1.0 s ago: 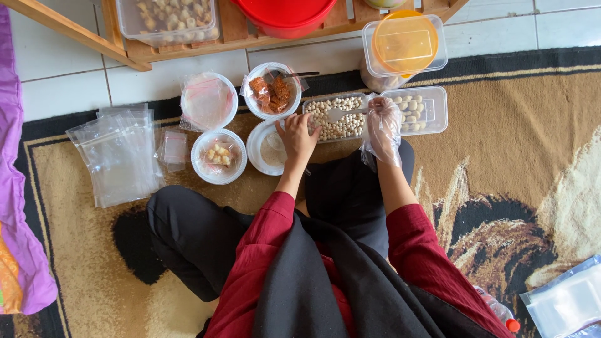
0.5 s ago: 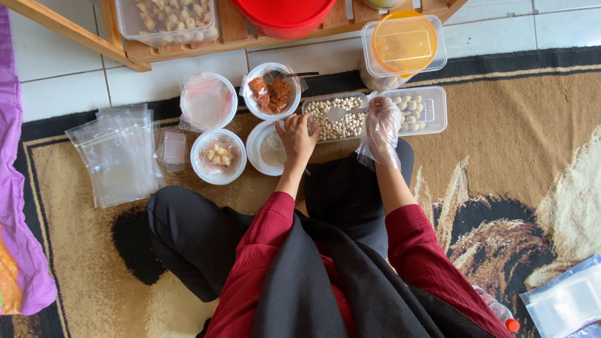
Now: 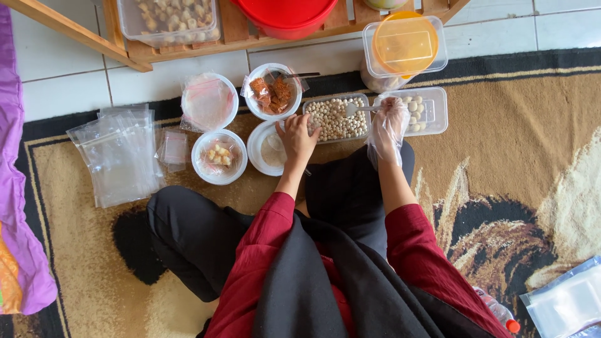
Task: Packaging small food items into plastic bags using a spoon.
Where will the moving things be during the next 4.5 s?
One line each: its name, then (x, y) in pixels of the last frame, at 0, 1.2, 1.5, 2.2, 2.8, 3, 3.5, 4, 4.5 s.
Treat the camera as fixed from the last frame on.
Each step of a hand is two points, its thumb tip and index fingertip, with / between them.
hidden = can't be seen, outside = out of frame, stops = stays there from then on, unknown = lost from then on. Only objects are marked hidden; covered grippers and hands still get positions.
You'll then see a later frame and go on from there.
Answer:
small translucent plastic spoon: (361, 109) (340, 115) (351, 107) (347, 115) (336, 112) (338, 109) (347, 115) (345, 115) (353, 113)
right hand: (388, 101)/(381, 105) (367, 103)/(365, 101) (378, 100)/(374, 100) (380, 102)/(373, 105) (363, 103)/(358, 102) (363, 101)/(359, 101) (375, 104)/(369, 103) (371, 103)/(367, 101) (383, 101)/(376, 100)

